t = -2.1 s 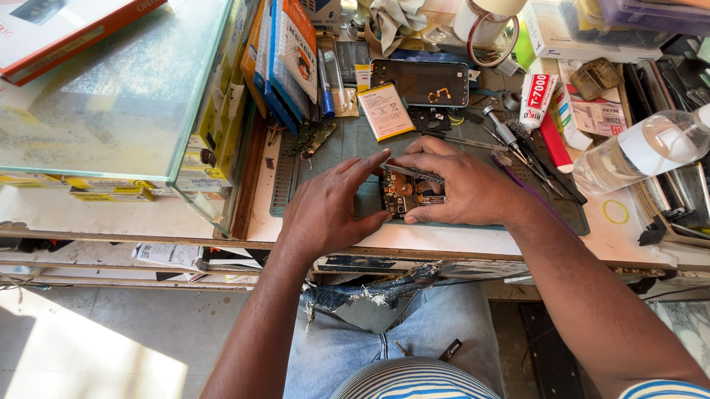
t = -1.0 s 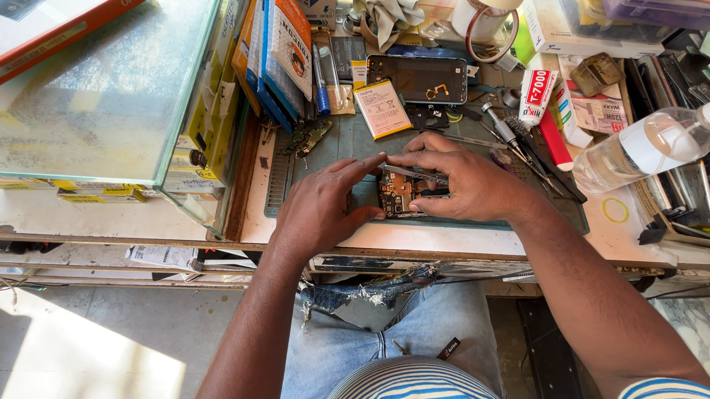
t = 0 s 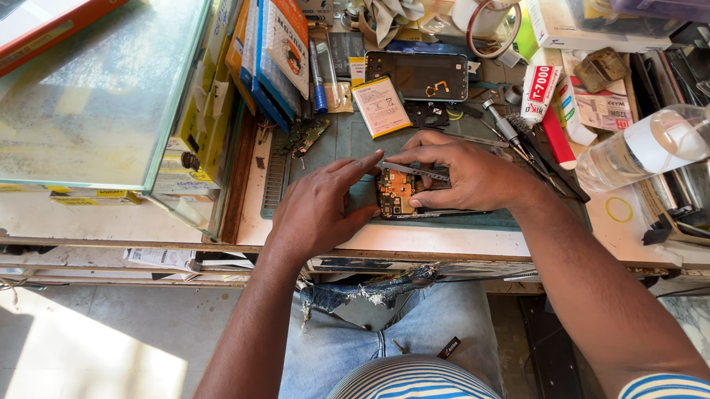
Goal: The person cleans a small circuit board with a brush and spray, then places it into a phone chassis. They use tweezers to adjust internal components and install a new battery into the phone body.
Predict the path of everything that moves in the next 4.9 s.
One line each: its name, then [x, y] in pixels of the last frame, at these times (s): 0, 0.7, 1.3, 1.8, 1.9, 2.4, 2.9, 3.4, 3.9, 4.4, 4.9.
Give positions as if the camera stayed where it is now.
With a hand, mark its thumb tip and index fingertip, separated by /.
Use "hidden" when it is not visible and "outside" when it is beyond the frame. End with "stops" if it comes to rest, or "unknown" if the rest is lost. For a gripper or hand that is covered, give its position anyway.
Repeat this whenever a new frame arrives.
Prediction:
metal tweezers: [415, 171] [413, 172] [412, 170] [416, 175] [414, 177] [415, 175] [426, 168] [435, 165] [437, 177] [427, 181] [414, 195]
open phone chassis with orange flex cable: [428, 188] [428, 191] [428, 192] [430, 193] [430, 193] [429, 193] [425, 198] [428, 196] [429, 200] [427, 201] [424, 204]
left hand: [374, 213]/[381, 150] [374, 215]/[380, 151] [373, 213]/[381, 150] [373, 215]/[378, 149] [374, 213]/[378, 147] [374, 212]/[378, 164] [362, 212]/[385, 178] stops
right hand: [415, 207]/[388, 161] [414, 208]/[389, 162] [413, 210]/[391, 164] [415, 213]/[395, 172] [417, 212]/[394, 175] [415, 211]/[398, 175] [423, 192]/[405, 171] [427, 183]/[407, 164] [428, 194]/[424, 182] [421, 194]/[419, 182] [427, 201]/[416, 188]

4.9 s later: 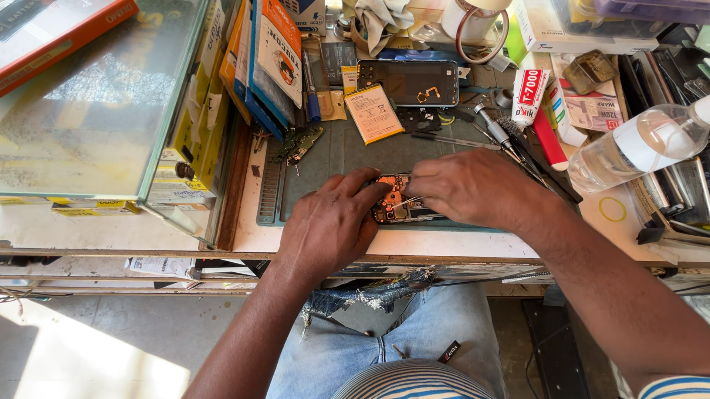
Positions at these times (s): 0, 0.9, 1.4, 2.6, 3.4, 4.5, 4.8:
metal tweezers: [412, 201] [433, 181] [412, 178] [400, 170] hidden [434, 203] [433, 202]
open phone chassis with orange flex cable: [422, 209] [431, 207] [433, 210] [432, 202] [431, 200] [417, 195] [417, 194]
left hand: [368, 217]/[382, 187] [371, 214]/[379, 189] [381, 215]/[381, 189] [388, 206]/[384, 189] [403, 198]/[381, 193] [399, 204]/[382, 192] [401, 206]/[382, 189]
right hand: [424, 206]/[413, 194] [425, 200]/[418, 189] [411, 207]/[416, 187] [414, 197]/[416, 191] [412, 79]/[390, 32] [427, 212]/[417, 200] [426, 214]/[418, 201]

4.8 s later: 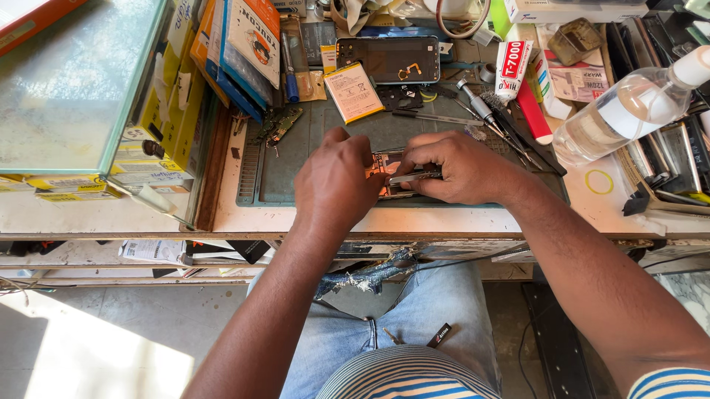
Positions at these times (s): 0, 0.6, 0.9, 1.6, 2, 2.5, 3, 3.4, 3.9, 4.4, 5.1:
metal tweezers: [416, 176] [412, 177] [412, 177] [412, 176] [402, 190] [403, 195] [412, 191] [420, 187] [424, 176] [428, 166] [423, 196]
open phone chassis with orange flex cable: [399, 168] [397, 171] [395, 171] [390, 171] [390, 167] [392, 163] [395, 170] [394, 170] [415, 170] [409, 169] [399, 165]
left hand: [384, 181]/[365, 165] [378, 177]/[362, 165] [374, 177]/[362, 163] [368, 175]/[359, 167] [369, 178]/[360, 166] [370, 178]/[361, 165] [376, 179]/[361, 169] [381, 178]/[362, 165] [384, 179]/[365, 164] [383, 175]/[373, 152] [383, 179]/[377, 165]
right hand: [409, 188]/[401, 176] [405, 188]/[398, 177] [410, 187]/[397, 177] [411, 189]/[393, 178] [421, 190]/[397, 181] [418, 184]/[390, 180] [428, 188]/[397, 185] [430, 184]/[388, 178] [454, 155]/[381, 137] [439, 170]/[409, 159] [438, 182]/[397, 183]

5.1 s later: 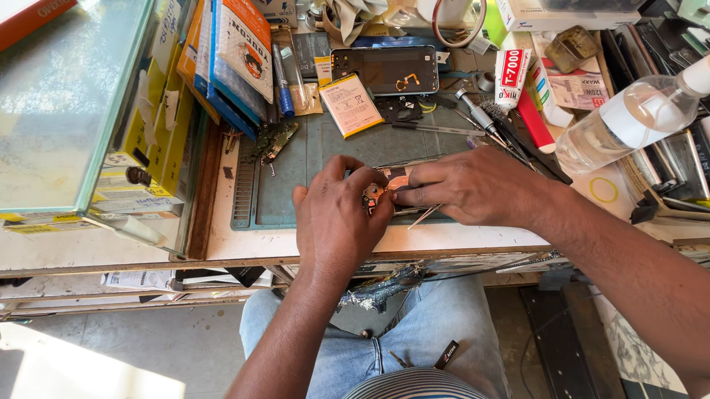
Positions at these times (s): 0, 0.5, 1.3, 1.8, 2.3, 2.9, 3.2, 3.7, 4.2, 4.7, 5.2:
metal tweezers: [426, 214] [440, 186] [494, 163] [510, 169] hidden hidden hidden hidden [502, 194] stops
open phone chassis with orange flex cable: [401, 183] [409, 187] [416, 182] [417, 182] [411, 189] stops
orange and white battery box: [24, 17] [24, 17] [24, 17] [24, 17] [24, 17] [24, 17] outside outside [351, 321] [351, 318] [381, 326]
left hand: [385, 199]/[377, 184] [386, 195]/[377, 181] [386, 189]/[378, 180] [359, 180]/[365, 168] [353, 190]/[355, 162] [40, 78]/outside outside outside [395, 347]/[333, 276] [390, 347]/[356, 281] [390, 382]/[361, 278]
right hand: [440, 199]/[399, 201] [443, 190]/[409, 179] [492, 173]/[489, 145] [494, 174]/[492, 151] [461, 173]/[462, 156] [463, 176]/[466, 162] [462, 180]/[464, 164] [476, 181]/[478, 172] [384, 349]/[373, 277] [384, 320]/[391, 306] [428, 289]/[430, 286]

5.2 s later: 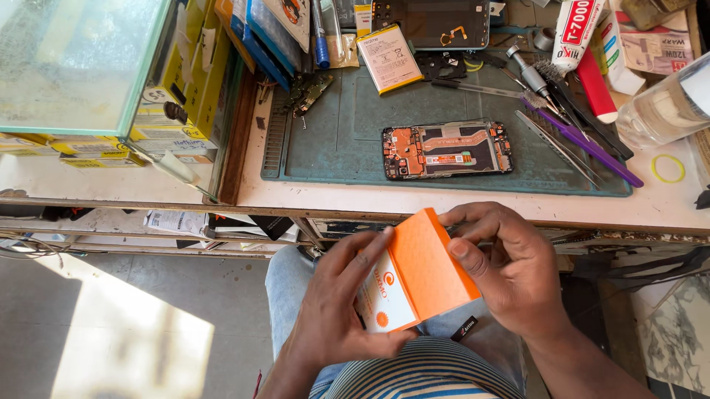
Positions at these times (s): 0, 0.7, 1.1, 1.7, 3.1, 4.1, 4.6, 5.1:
orange and white battery box: [402, 283] [360, 326] [369, 317] [359, 322] outside outside outside hidden
yellow-edged Dixmo battery: hidden hidden hidden hidden [467, 228] [413, 244] [437, 260] [462, 252]
translucent white battery sleeve: hidden [386, 284] [391, 265] [376, 257] [468, 221] [421, 243] [404, 256] [327, 308]
left hand: [407, 338]/[385, 235] [329, 305]/[409, 304] [323, 294]/[413, 296] [321, 289]/[403, 295] outside [373, 240]/[373, 242] [376, 247]/[373, 244] [301, 271]/[302, 242]
right hand: [455, 250]/[456, 248] [423, 257]/[408, 230] [434, 195]/[443, 176] [391, 263]/[396, 250] [510, 187]/[517, 168] [456, 253]/[439, 232] [458, 275]/[440, 252] [467, 272]/[477, 249]

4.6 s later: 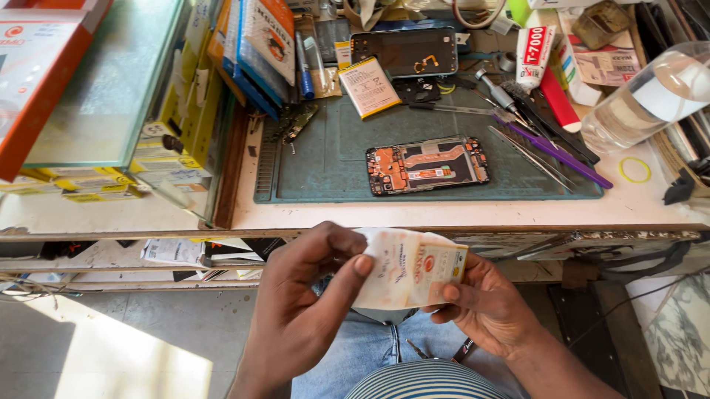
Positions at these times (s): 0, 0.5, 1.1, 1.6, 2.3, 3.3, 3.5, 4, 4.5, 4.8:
yellow-edged Dixmo battery: [430, 274] [453, 264] [447, 285] [443, 289] [442, 291] [443, 295] [442, 306] [445, 321] stops
translucent white battery sleeve: [397, 269] [326, 325] [399, 290] [398, 293] [394, 288] [381, 298] hidden hidden hidden hidden
left hand: [368, 260]/[366, 257] [301, 290]/[300, 261] [435, 285]/[433, 268] [428, 282]/[423, 270] [426, 287]/[418, 273] [417, 277]/[418, 260] [411, 286]/[421, 268] [415, 298]/[419, 281] [413, 283]/[413, 276] [413, 280]/[413, 275]
right hand: [451, 287]/[433, 266] [459, 283]/[466, 260] [435, 296]/[441, 279] [435, 297]/[444, 282] [435, 295]/[442, 282] [439, 296]/[443, 278] [442, 299]/[436, 288] [442, 306]/[429, 300] [436, 302]/[428, 304] [437, 302]/[426, 303]

